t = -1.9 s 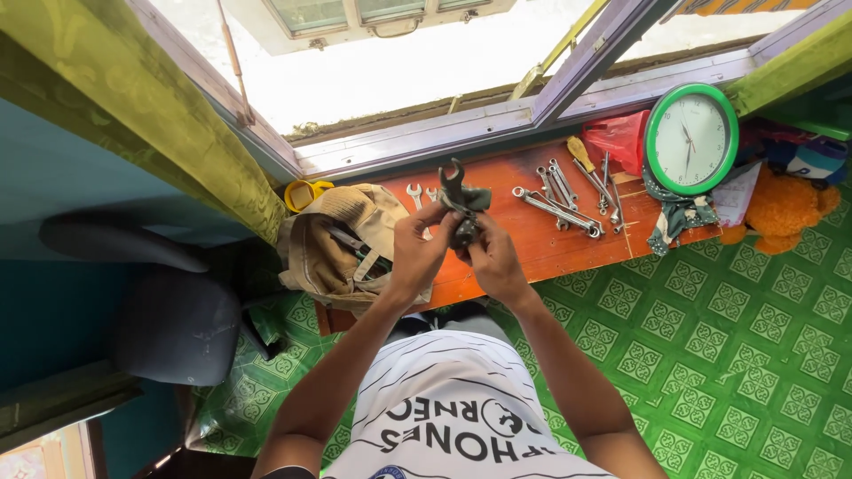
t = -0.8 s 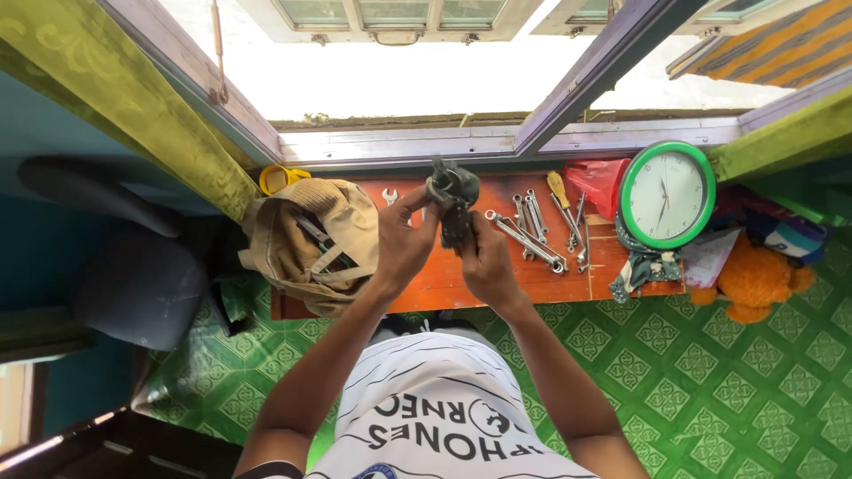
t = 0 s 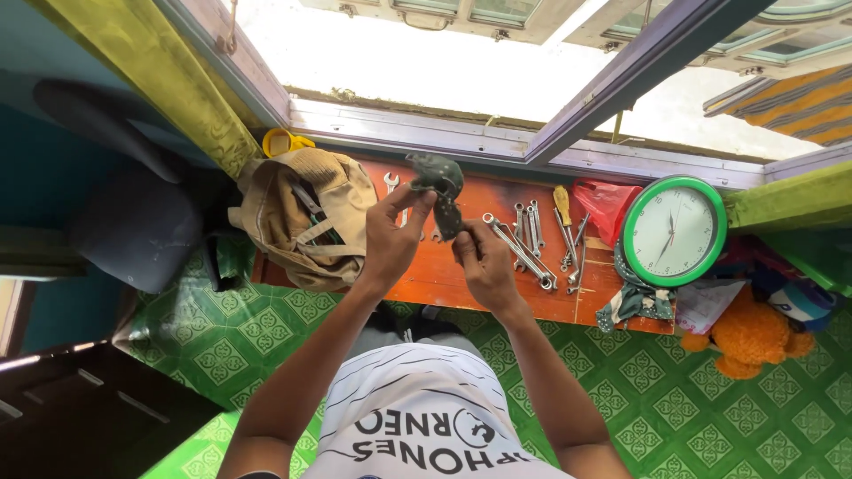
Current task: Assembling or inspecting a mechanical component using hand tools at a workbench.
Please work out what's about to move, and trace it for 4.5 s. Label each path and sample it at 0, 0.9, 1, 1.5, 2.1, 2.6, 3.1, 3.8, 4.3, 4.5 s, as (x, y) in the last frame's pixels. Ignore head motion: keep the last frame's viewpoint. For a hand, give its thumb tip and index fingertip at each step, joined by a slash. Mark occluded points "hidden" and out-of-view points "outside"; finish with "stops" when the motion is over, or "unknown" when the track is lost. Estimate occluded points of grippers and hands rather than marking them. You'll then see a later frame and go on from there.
dark green patterned rag: (438, 186) (452, 230) (448, 228) (451, 208) (438, 210) (406, 207) (387, 203) (410, 225) (391, 216) (410, 234)
small open-end wrench: (459, 207) (461, 249) (460, 247) (453, 233) (444, 215) hidden hidden hidden hidden (406, 216)
left hand: (432, 196)/(437, 184) (445, 222)/(447, 212) (442, 223)/(443, 211) (450, 226)/(449, 213) (426, 228)/(421, 189) (398, 204)/(398, 190) (381, 199)/(380, 188) (400, 225)/(409, 214) (384, 218)/(389, 214) (396, 239)/(402, 234)
right hand: (459, 232)/(452, 235) (476, 252)/(458, 268) (474, 254)/(456, 256) (459, 252)/(453, 250) (448, 241)/(443, 226) (427, 239)/(419, 227) (404, 232)/(403, 231) (413, 252)/(398, 249) (395, 258)/(385, 271) (406, 257)/(398, 265)

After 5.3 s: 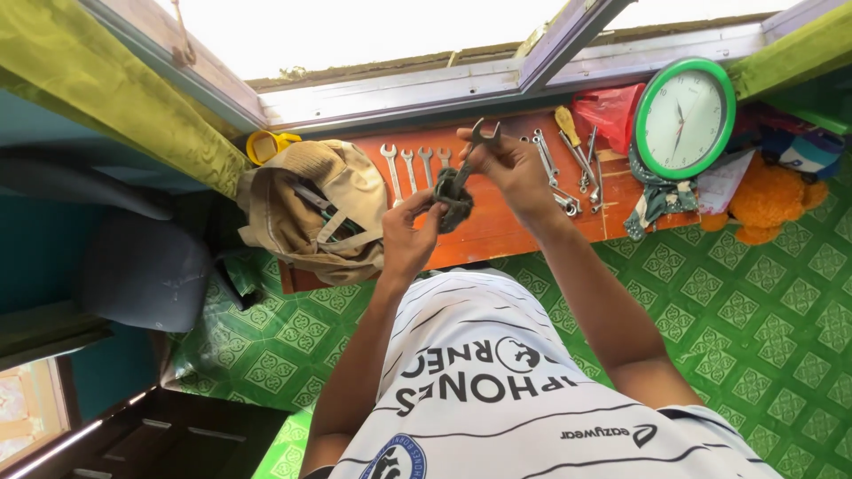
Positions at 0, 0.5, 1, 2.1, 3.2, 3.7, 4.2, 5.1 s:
dark green patterned rag: (451, 202) (462, 185) (451, 179) (425, 184) (426, 182) (424, 188) (465, 172) (511, 166)
small open-end wrench: (470, 160) (503, 144) (526, 138) (471, 165) (467, 157) stops
long silver offset ring spanner: (559, 200) (559, 200) (559, 200) (559, 200) (559, 200) (559, 200) (559, 200) (523, 169)
second silver offset ring spanner: (545, 184) (545, 184) (545, 184) (545, 184) (545, 184) (545, 184) (545, 184) (528, 164)
left hand: (442, 205)/(445, 191) (458, 188)/(460, 179) (449, 181)/(448, 175) (424, 183)/(422, 180) (424, 181)/(422, 179) (424, 186)/(422, 186) (464, 171)/(463, 170) (514, 163)/(508, 161)
right hand: (472, 155)/(466, 151) (485, 159)/(476, 153) (524, 143)/(510, 130) (471, 171)/(467, 167) (468, 161)/(470, 158) (468, 160)/(470, 159) (531, 162)/(536, 150) (538, 173)/(537, 147)

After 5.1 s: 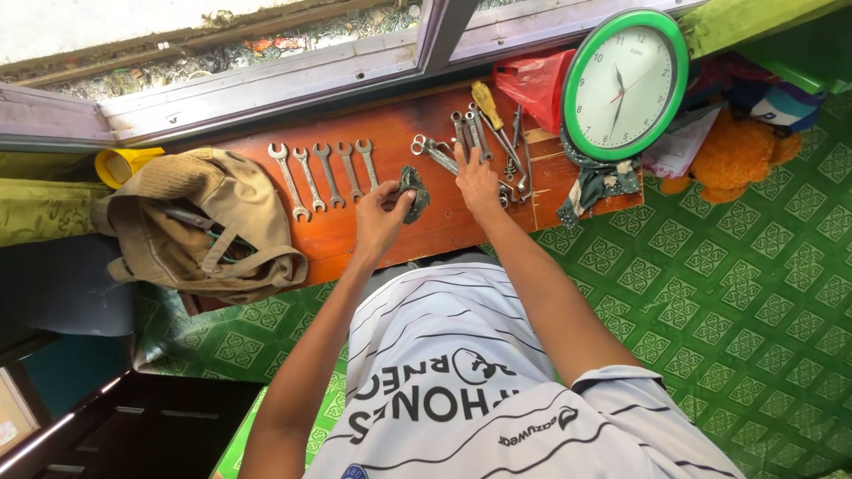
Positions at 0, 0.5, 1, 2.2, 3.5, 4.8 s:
dark green patterned rag: (411, 194) (438, 185) (454, 173) (429, 137) (343, 289) (320, 310)
long dark socket wrench bar: (514, 138) (514, 138) (523, 127) (454, 148) (363, 300) (362, 310)
long silver offset ring spanner: (450, 164) (476, 149) (449, 192) stops
second silver offset ring spanner: (455, 158) (482, 145) (472, 174) stops
left hand: (413, 193)/(409, 187) (439, 185)/(437, 179) (455, 174)/(452, 166) (420, 148)/(419, 128) (338, 306)/(342, 297) (322, 319)/(319, 319)
right hand: (466, 170)/(461, 141) (479, 165)/(495, 136) (515, 146)/(525, 143) (458, 165)/(455, 160) (366, 322)/(360, 321) (371, 329)/(373, 330)

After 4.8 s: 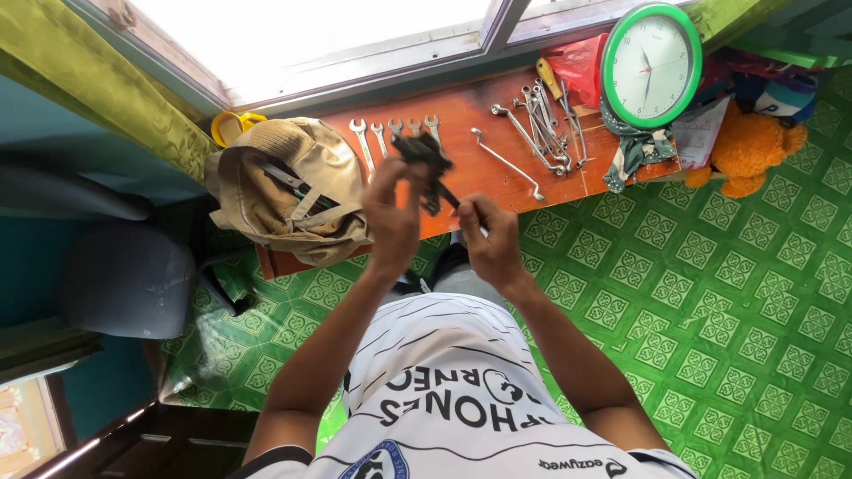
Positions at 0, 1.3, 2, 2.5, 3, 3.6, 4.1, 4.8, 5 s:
dark green patterned rag: (423, 165) (450, 201) (462, 193) (473, 194) (498, 181) (497, 180) (461, 191) (366, 181) (381, 202)
long dark socket wrench bar: (449, 197) (504, 149) (519, 136) (525, 136) (561, 110) (508, 112) (473, 124) (407, 206) (397, 202)
left hand: (425, 174)/(421, 176) (452, 222)/(440, 210) (439, 213)/(459, 194) (466, 209)/(474, 189) (487, 189)/(494, 164) (495, 175)/(488, 175) (458, 188)/(456, 187) (365, 173)/(372, 166) (387, 198)/(394, 192)
right hand: (461, 205)/(459, 217) (477, 168)/(476, 154) (500, 166)/(498, 154) (518, 157)/(512, 139) (531, 138)/(545, 119) (491, 143)/(506, 131) (460, 162)/(466, 143) (424, 215)/(418, 234) (416, 208)/(402, 238)

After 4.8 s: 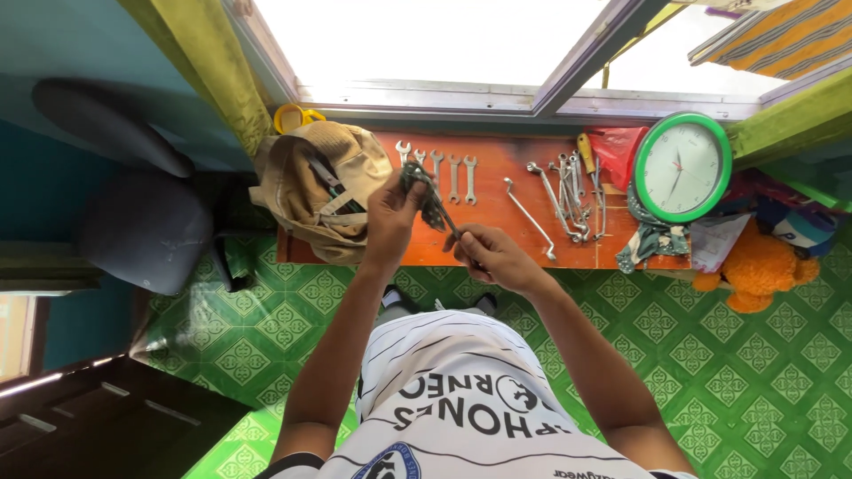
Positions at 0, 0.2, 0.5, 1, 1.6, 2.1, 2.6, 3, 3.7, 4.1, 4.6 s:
dark green patterned rag: (422, 190) (431, 212) (391, 194) (409, 200) (461, 187) (494, 162) (503, 166) (493, 146) (476, 154) (432, 132) (389, 109)
long dark socket wrench bar: (449, 224) (444, 216) (419, 225) (424, 211) (495, 144) (534, 114) (533, 95) (540, 86) (461, 150) (425, 138) (411, 165)
left hand: (424, 183)/(432, 179) (437, 210)/(444, 207) (388, 180)/(403, 180) (402, 177)/(421, 165) (454, 176)/(464, 162) (440, 169)/(446, 164) (500, 182)/(492, 163) (484, 170)/(466, 173) (464, 164)/(450, 147) (414, 122)/(425, 111) (373, 107)/(391, 111)
right hand: (463, 236)/(450, 251) (461, 227)/(438, 251) (439, 251)/(438, 281) (438, 244)/(440, 271) (474, 195)/(477, 186) (514, 162)/(514, 171) (526, 147)/(521, 152) (526, 128)/(526, 138) (484, 175)/(476, 201) (456, 175)/(450, 201) (441, 176)/(425, 193)

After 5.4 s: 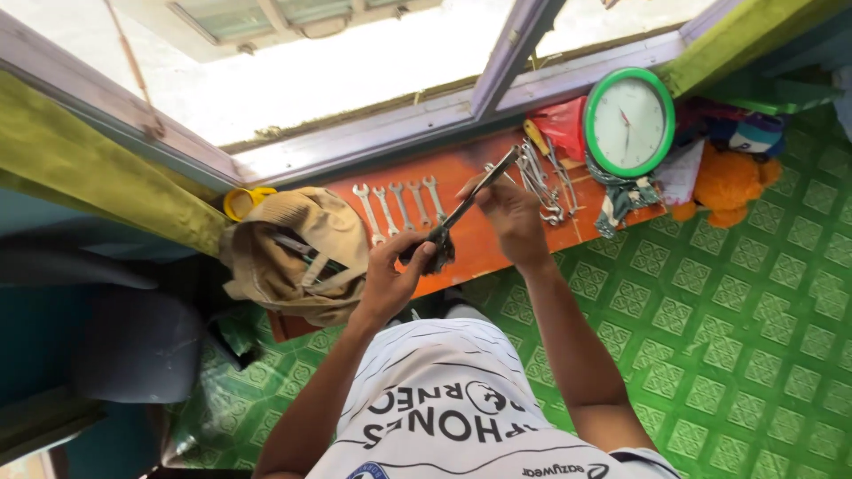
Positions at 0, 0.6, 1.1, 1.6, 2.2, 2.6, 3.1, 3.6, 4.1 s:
dark green patterned rag: (434, 249) (449, 231) (435, 239) (432, 219) (452, 202) (435, 191) (435, 212) (417, 182) (395, 209)
long dark socket wrench bar: (470, 200) (491, 185) (462, 176) (452, 179) (441, 182) (443, 175) (433, 178) (436, 205) (432, 216)
left hand: (432, 247)/(437, 243) (442, 249)/(437, 233) (431, 247)/(431, 240) (399, 215)/(414, 192) (440, 198)/(434, 168) (448, 222)/(446, 213) (439, 218)/(440, 207) (428, 196)/(437, 198) (398, 205)/(400, 195)
right hand: (478, 191)/(464, 197) (491, 196)/(494, 184) (451, 205)/(444, 186) (459, 197)/(447, 200) (447, 216)/(441, 203) (456, 191)/(449, 195) (466, 193)/(446, 186) (464, 221)/(442, 206) (459, 217)/(449, 229)

